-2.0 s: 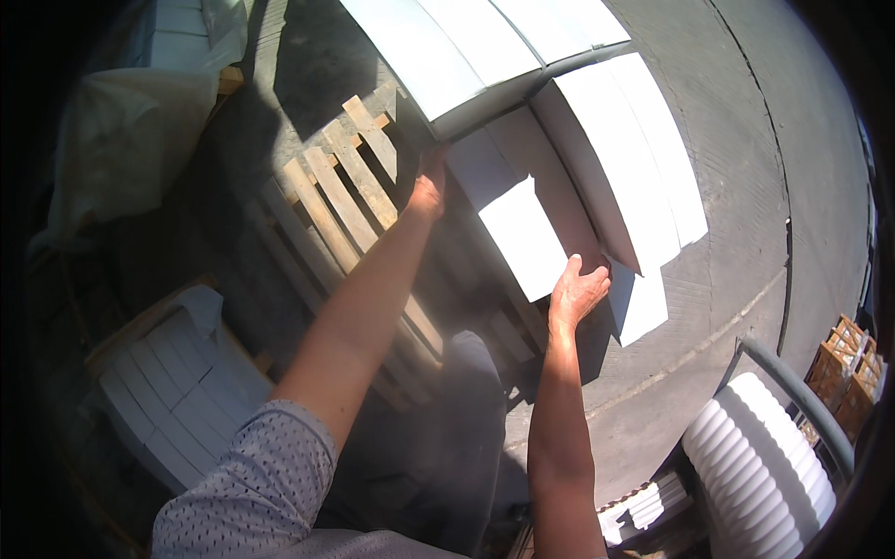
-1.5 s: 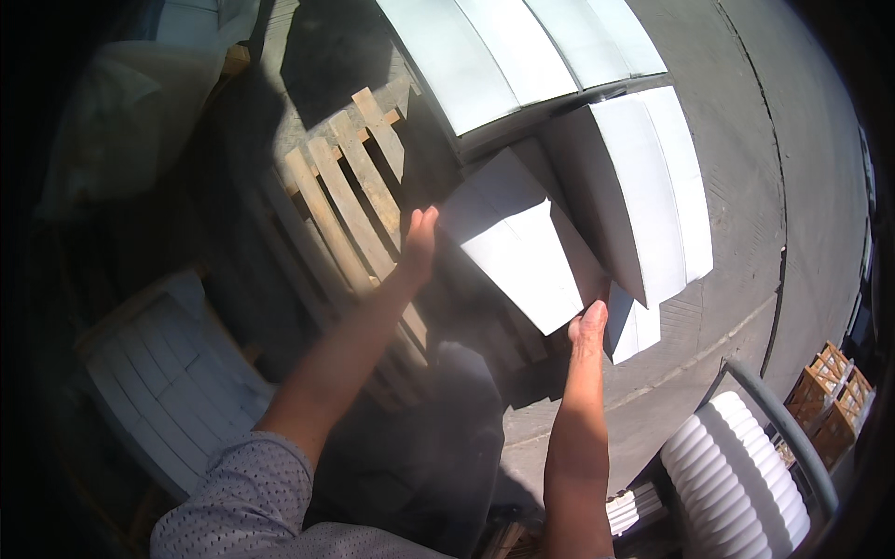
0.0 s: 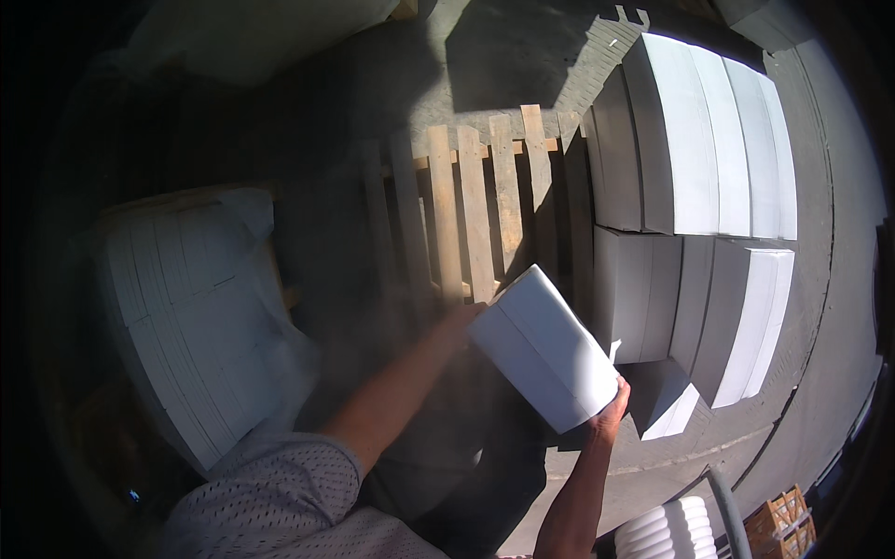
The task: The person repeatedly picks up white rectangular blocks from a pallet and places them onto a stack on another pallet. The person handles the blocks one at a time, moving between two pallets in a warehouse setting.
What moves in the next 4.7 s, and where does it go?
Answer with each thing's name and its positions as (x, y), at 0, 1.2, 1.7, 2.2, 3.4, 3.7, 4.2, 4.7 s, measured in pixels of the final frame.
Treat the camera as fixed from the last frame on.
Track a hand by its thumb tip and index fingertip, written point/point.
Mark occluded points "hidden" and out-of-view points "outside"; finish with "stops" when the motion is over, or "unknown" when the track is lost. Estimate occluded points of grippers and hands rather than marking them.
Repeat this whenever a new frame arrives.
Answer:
white rectangular box: (545, 349) (238, 343) (227, 309) (236, 288) (271, 299) (267, 303) stops
left hand: (492, 324)/(496, 321) (259, 380)/(264, 371) (256, 351)/(258, 348) (264, 324)/(266, 317) (297, 333)/(300, 324) (283, 330)/(290, 323) (280, 319)/(287, 319) (218, 337)/(219, 332)
right hand: (622, 378)/(607, 368) (207, 279)/(221, 283) (199, 249)/(215, 247) (206, 235)/(215, 232) (240, 261)/(250, 260) (249, 270)/(256, 265) (252, 273)/(254, 271) (296, 288)/(298, 284)

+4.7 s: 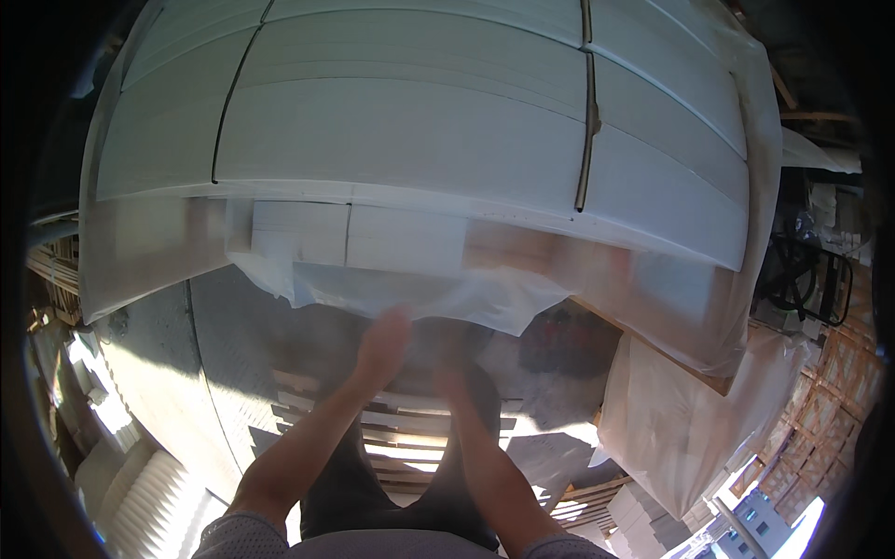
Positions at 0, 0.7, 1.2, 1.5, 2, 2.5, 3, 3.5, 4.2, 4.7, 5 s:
left hand: (403, 324)/(408, 310) (541, 93)/(537, 46) (538, 92)/(534, 49) (541, 90)/(532, 49) (529, 65)/(511, 32) (539, 126)/(543, 94) (429, 376)/(436, 346) (492, 422)/(489, 400) (454, 465)/(442, 451) (418, 518)/(425, 510) (425, 518)/(433, 513)
right hand: (429, 372)/(432, 372) (474, 391)/(473, 389) (500, 379)/(501, 378) (482, 403)/(478, 402) (373, 456)/(371, 453) (313, 445)/(310, 446) (308, 469)/(306, 466) (304, 474)/(300, 473) (263, 479)/(261, 478) (351, 528)/(350, 523) (368, 526)/(367, 520)

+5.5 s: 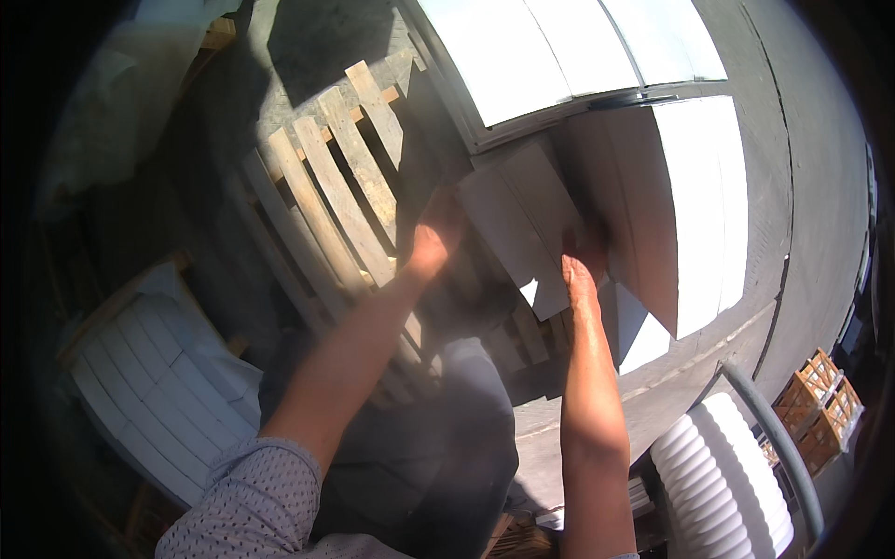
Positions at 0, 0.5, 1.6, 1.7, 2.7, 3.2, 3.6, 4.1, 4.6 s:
white rectangular box: (524, 228) (515, 237) (331, 390) (323, 394) (185, 409) (176, 375) (164, 361) (162, 360) (157, 337)
left hand: (463, 206)/(456, 185) (488, 225)/(497, 217) (288, 367)/(302, 358) (279, 374)/(292, 365) (194, 428)/(187, 411) (184, 370)/(190, 378) (176, 373)/(180, 362) (178, 361)/(184, 350) (176, 321)/(176, 317)
right hand: (576, 231)/(588, 217) (565, 240)/(567, 239) (349, 356)/(355, 354) (337, 363)/(344, 359) (166, 416)/(157, 377) (153, 392)/(155, 374) (144, 374)/(152, 360) (141, 374)/(149, 381) (140, 342)/(143, 359)

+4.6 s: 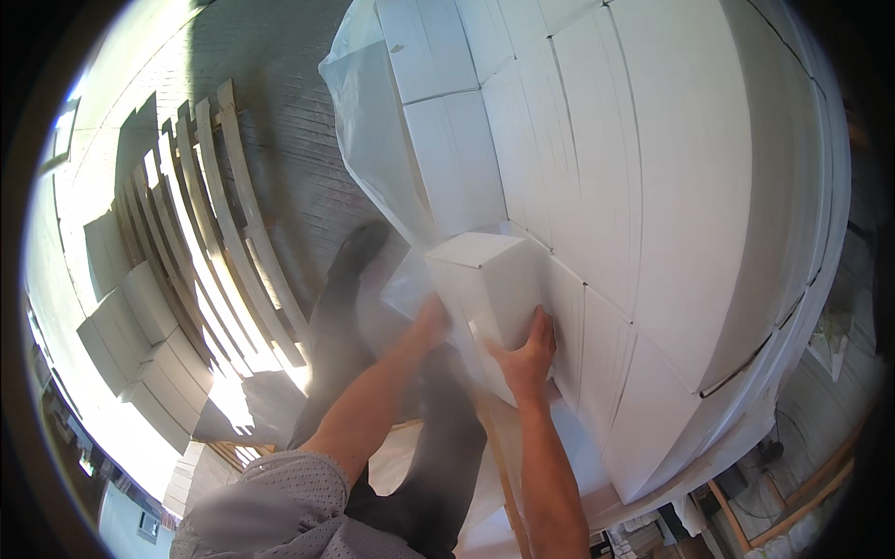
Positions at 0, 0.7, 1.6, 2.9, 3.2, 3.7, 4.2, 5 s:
white rectangular box: (492, 300) (483, 290) (469, 286) (485, 286) stops
left hand: (450, 288)/(465, 283) (448, 280)/(462, 278) (426, 281)/(436, 278) (453, 338)/(444, 329) (471, 334)/(469, 324) (463, 327)/(459, 324) (295, 274)/(296, 278) (302, 235)/(298, 224)
right hand: (490, 343)/(540, 308) (484, 322)/(525, 290) (479, 307)/(512, 278) (507, 327)/(505, 329) (509, 328)/(506, 327) (498, 339)/(498, 339) (388, 349)/(390, 342) (422, 414)/(417, 404)

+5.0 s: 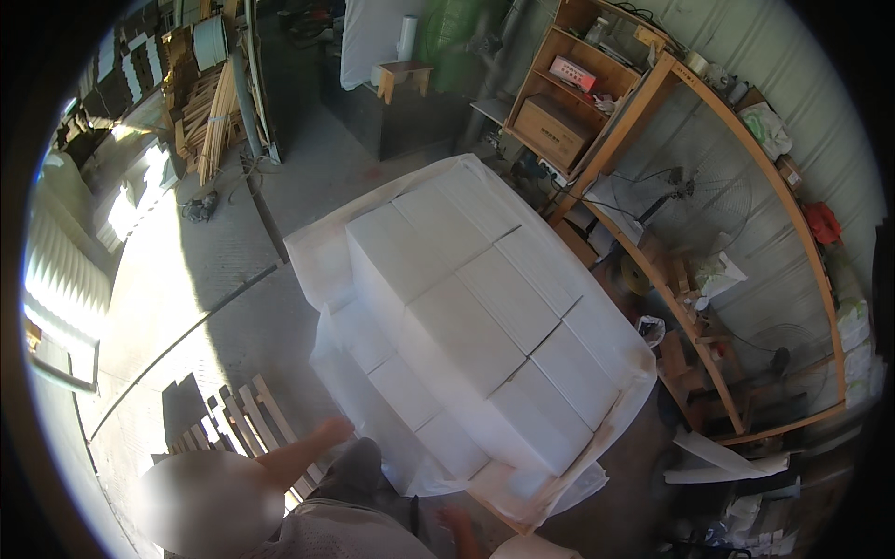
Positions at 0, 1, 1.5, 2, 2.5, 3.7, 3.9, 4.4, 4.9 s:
left hand: (349, 435)/(346, 432) (454, 340)/(469, 322) (467, 331)/(480, 313) (479, 321)/(492, 305) (481, 337)/(492, 316) (266, 316)/(277, 310) (275, 314)/(284, 307) (275, 331)/(279, 328) (240, 326)/(251, 322)
right hand: (441, 509)/(437, 507) (303, 504)/(302, 496) (254, 444)/(256, 448) (231, 394)/(231, 390) (213, 350)/(217, 347) (165, 319)/(170, 319) (173, 303)/(177, 303) (179, 274)/(181, 271) (150, 285)/(154, 285)

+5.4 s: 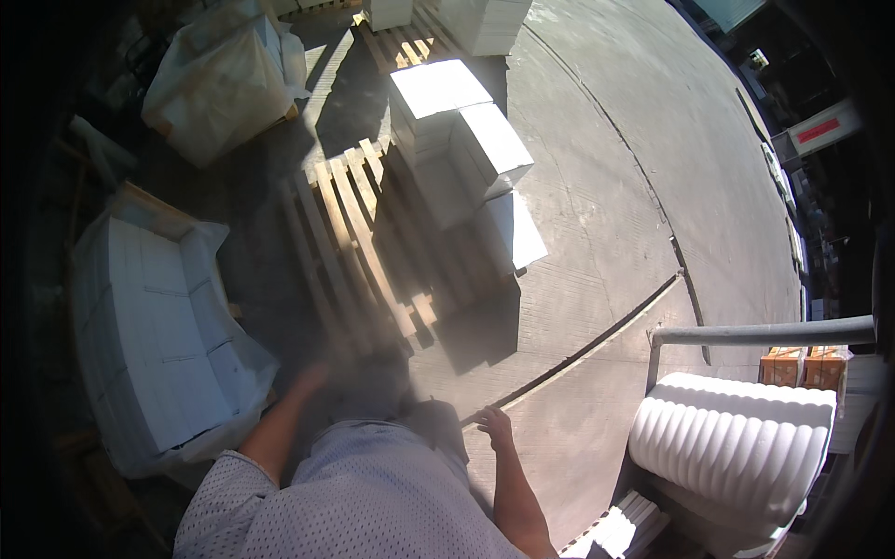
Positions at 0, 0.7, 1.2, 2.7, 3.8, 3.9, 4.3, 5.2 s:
white rectangular box: (510, 232) (510, 232) (510, 232) (505, 255) (441, 352) (431, 352) (403, 359) (252, 367)
left hand: (330, 369)/(326, 372) (465, 269)/(458, 270) (500, 212)/(492, 202) (472, 233)/(478, 239) (389, 373)/(395, 374) (381, 375)/(387, 374) (353, 393)/(364, 391) (251, 408)/(255, 401)
right hand: (485, 414)/(483, 407) (541, 343)/(539, 347) (539, 268)/(536, 277) (545, 246)/(534, 255) (475, 307)/(472, 319) (465, 303)/(461, 317) (431, 297)/(427, 313) (228, 306)/(239, 319)

